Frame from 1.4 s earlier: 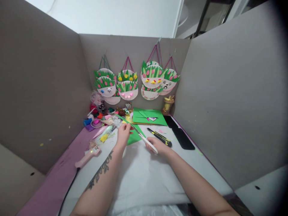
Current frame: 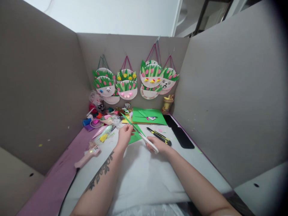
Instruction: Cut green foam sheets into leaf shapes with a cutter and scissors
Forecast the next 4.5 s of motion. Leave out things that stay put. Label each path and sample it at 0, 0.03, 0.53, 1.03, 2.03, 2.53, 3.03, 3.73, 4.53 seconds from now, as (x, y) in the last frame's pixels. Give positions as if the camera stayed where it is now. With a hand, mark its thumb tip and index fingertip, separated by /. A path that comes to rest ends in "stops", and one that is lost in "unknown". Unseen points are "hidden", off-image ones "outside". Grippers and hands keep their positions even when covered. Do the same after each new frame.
narrow green foam leaf piece: (127, 120) (127, 120) (126, 120) (128, 122) (132, 126) (149, 133) (149, 134) (152, 133) (150, 134)
left hand: (134, 126)/(133, 129) (134, 126)/(133, 129) (132, 124)/(131, 127) (135, 126)/(133, 130) (136, 129)/(133, 129) (148, 139)/(146, 139) (147, 137)/(145, 141) (143, 139)/(143, 141) (144, 138)/(145, 140)
right hand: (147, 148)/(147, 146) (147, 148)/(147, 146) (147, 148)/(148, 146) (146, 148)/(147, 145) (148, 140)/(150, 138) (147, 133)/(149, 138) (147, 135)/(150, 139) (160, 126)/(163, 130) (151, 132)/(152, 133)

